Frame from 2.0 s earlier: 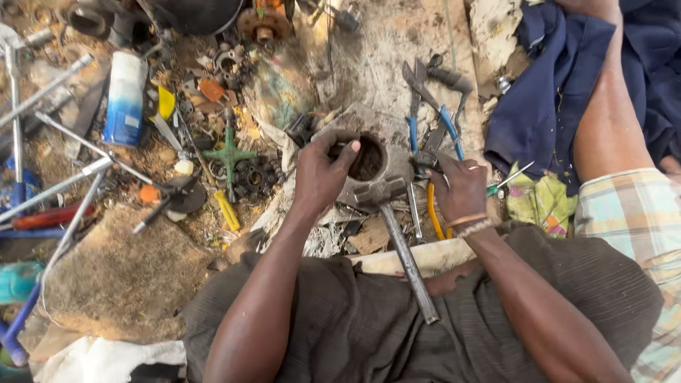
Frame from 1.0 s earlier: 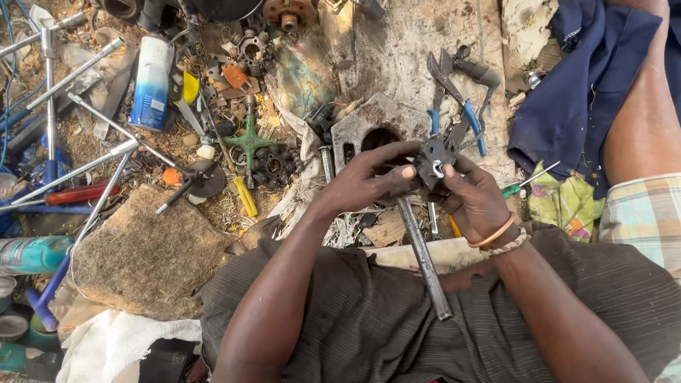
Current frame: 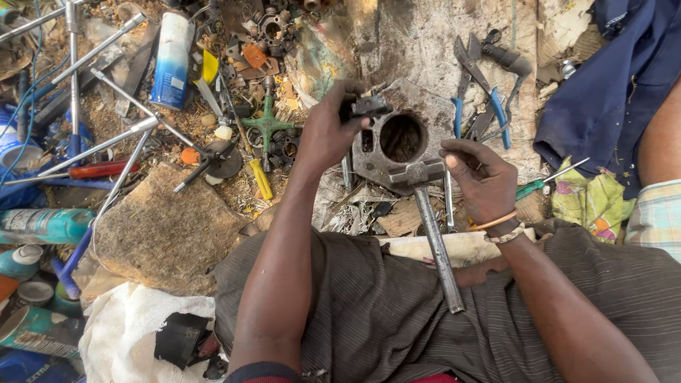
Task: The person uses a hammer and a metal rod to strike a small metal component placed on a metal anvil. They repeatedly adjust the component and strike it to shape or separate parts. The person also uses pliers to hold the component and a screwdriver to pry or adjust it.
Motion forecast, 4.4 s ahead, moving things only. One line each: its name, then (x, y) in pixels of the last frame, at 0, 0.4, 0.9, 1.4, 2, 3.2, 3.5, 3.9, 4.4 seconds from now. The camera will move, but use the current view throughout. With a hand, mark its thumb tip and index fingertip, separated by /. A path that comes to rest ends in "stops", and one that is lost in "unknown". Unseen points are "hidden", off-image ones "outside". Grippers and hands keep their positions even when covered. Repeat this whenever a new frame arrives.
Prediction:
metal rod punch with flattened head: (347, 168) (344, 166) (341, 164) (339, 163) (347, 163) (269, 122) (312, 126) (328, 134) (358, 138)
small black metal component: (368, 107) (369, 140) (374, 136) (375, 130) (388, 127) (383, 135) (389, 134) (390, 144) (398, 149)
left hand: (370, 125)/(365, 95) (387, 163)/(354, 132) (371, 126)/(349, 117) (340, 150)/(334, 145) (341, 149)/(334, 116) (328, 84)/(310, 60) (375, 93)/(365, 60) (397, 119)/(384, 81) (412, 132)/(403, 100)
right hand: (443, 160)/(446, 141) (439, 165)/(438, 153) (375, 156)/(377, 108) (362, 151)/(378, 99) (378, 145)/(397, 98) (374, 160)/(389, 108) (375, 157)/(391, 108) (378, 160)/(389, 115) (377, 161)/(393, 121)

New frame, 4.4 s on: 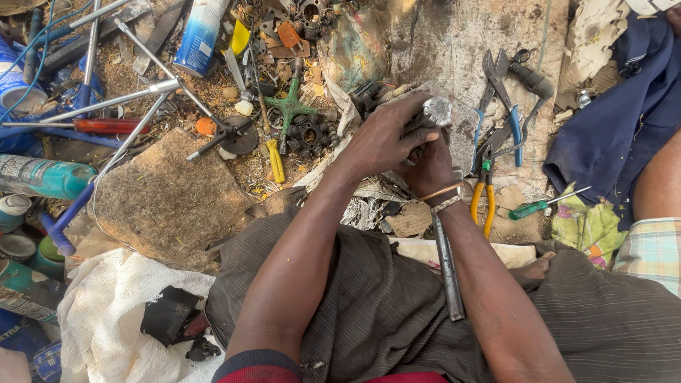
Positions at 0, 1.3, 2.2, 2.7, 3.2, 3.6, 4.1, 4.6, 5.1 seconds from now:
steel hammer with metal handle: (444, 245) (440, 235) (441, 238) (441, 238) (441, 237) (497, 203) (541, 182) (597, 160) outside
left hand: (439, 135)/(433, 103) (431, 135)/(423, 98) (424, 133)/(413, 111) (435, 140)/(428, 101) (438, 139)/(431, 110) (429, 140)/(433, 112) (429, 141)/(437, 115) (430, 138)/(427, 127) (431, 137)/(430, 124)
right hand: (390, 161)/(413, 124) (423, 212)/(425, 207) (381, 156)/(410, 116) (389, 172)/(446, 127) (434, 211)/(469, 192) (477, 201)/(488, 178) (504, 186)/(539, 144) (555, 180)/(588, 141) (585, 164)/(642, 113)

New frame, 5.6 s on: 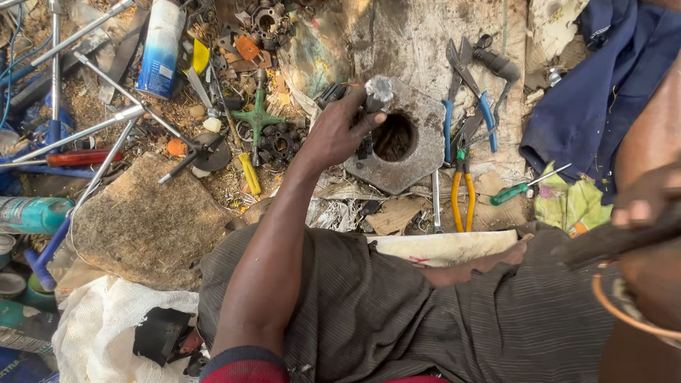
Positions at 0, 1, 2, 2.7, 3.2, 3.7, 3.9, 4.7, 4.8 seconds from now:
steel hammer with metal handle: (654, 229) (427, 224) (423, 225) (419, 225) (416, 223) (463, 190) (641, 158) (490, 147) (504, 159)
metal rod punch with flattened head: (373, 104) (360, 121) (380, 107) (343, 100) (336, 119) (366, 122) (376, 119) (377, 116) (360, 108)
left hand: (383, 118)/(372, 103) (370, 161)/(349, 133) (402, 114)/(389, 107) (362, 99)/(349, 111) (353, 110)/(346, 125) (381, 116)/(368, 110) (385, 114)/(371, 115) (389, 114)/(374, 112) (377, 103)/(366, 121)
right hand: (644, 194)/(639, 154) (418, 208)/(413, 207) (412, 208)/(405, 203) (406, 206)/(400, 205) (404, 203)/(397, 197) (447, 192)/(456, 162) (556, 166)/(576, 122) (476, 156)/(490, 113) (490, 160)/(500, 125)

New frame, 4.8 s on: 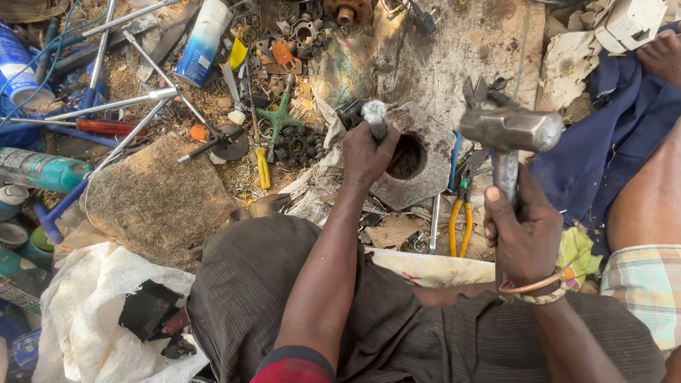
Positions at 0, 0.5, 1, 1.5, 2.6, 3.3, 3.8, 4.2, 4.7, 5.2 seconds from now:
steel hammer with metal handle: (505, 191) (480, 209) (437, 250) (432, 255) (432, 255) (432, 255) (429, 253) (616, 235) (612, 225) (598, 215)
metal rod punch with flattened head: (377, 127) (389, 128) (348, 119) (339, 107) (377, 134) (383, 149) (391, 149) (402, 142) (413, 144) (412, 145)
small black metal component: hidden hidden hidden (374, 156) (388, 164) hidden hidden hidden hidden hidden
left hand: (393, 125)/(380, 140) (401, 135)/(389, 139) (369, 120)/(369, 118) (366, 103)/(368, 114) (408, 125)/(402, 131) (393, 141)/(392, 131) (395, 145)/(392, 133) (405, 131)/(398, 142) (417, 136)/(411, 141) (413, 140)/(406, 141)
right hand: (492, 192)/(505, 162) (467, 206)/(471, 184) (421, 229)/(444, 198) (367, 183)/(386, 130) (372, 179)/(386, 130) (374, 175)/(380, 142) (412, 221)/(413, 228) (539, 184)/(542, 174) (611, 165)/(570, 177) (499, 183)/(518, 163)

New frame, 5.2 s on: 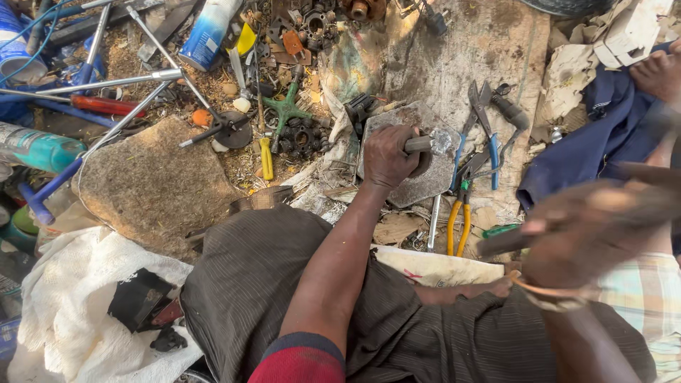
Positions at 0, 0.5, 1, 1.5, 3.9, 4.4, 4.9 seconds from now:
steel hammer with metal handle: (606, 218) (492, 202) (529, 205) (515, 220) hidden hidden (433, 255)
right hand: (507, 185)/(526, 166) (483, 182)/(494, 176) (493, 192)/(508, 188) (478, 207)/(496, 206) unknown

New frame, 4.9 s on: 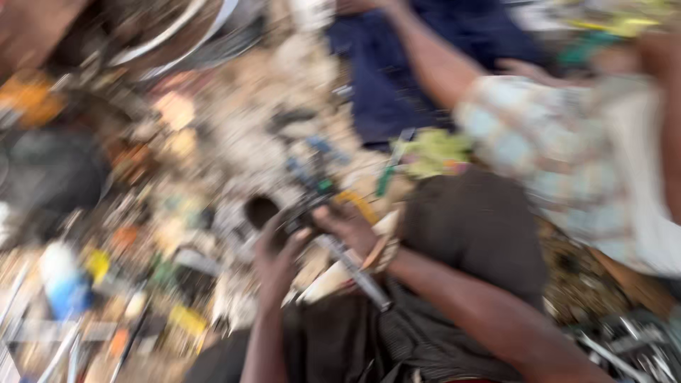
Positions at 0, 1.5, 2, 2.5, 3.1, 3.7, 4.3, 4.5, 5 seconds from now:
metal rod punch with flattened head: hidden (191, 261) (191, 261) (191, 261) (203, 253) (181, 239) (208, 220) (209, 223) (222, 221)
small black metal component: (298, 216) (265, 198) (267, 191) (249, 223) (240, 230) (245, 227) (259, 222) (259, 223) (276, 220)
left hand: (301, 233)/(289, 210) (265, 225)/(242, 191) (163, 224)/(159, 220) (111, 261)/(113, 258) (204, 248)/(191, 250) (194, 237)/(175, 237) (226, 221)/(202, 205) (226, 218)/(204, 202) (240, 218)/(215, 199)
right hand: (323, 215)/(312, 215) (277, 184)/(268, 179) (275, 208)/(264, 173) (258, 236)/(240, 208) (254, 242)/(224, 219) (258, 246)/(229, 209) (263, 242)/(236, 214) (262, 244)/(237, 215) (270, 237)/(259, 221)

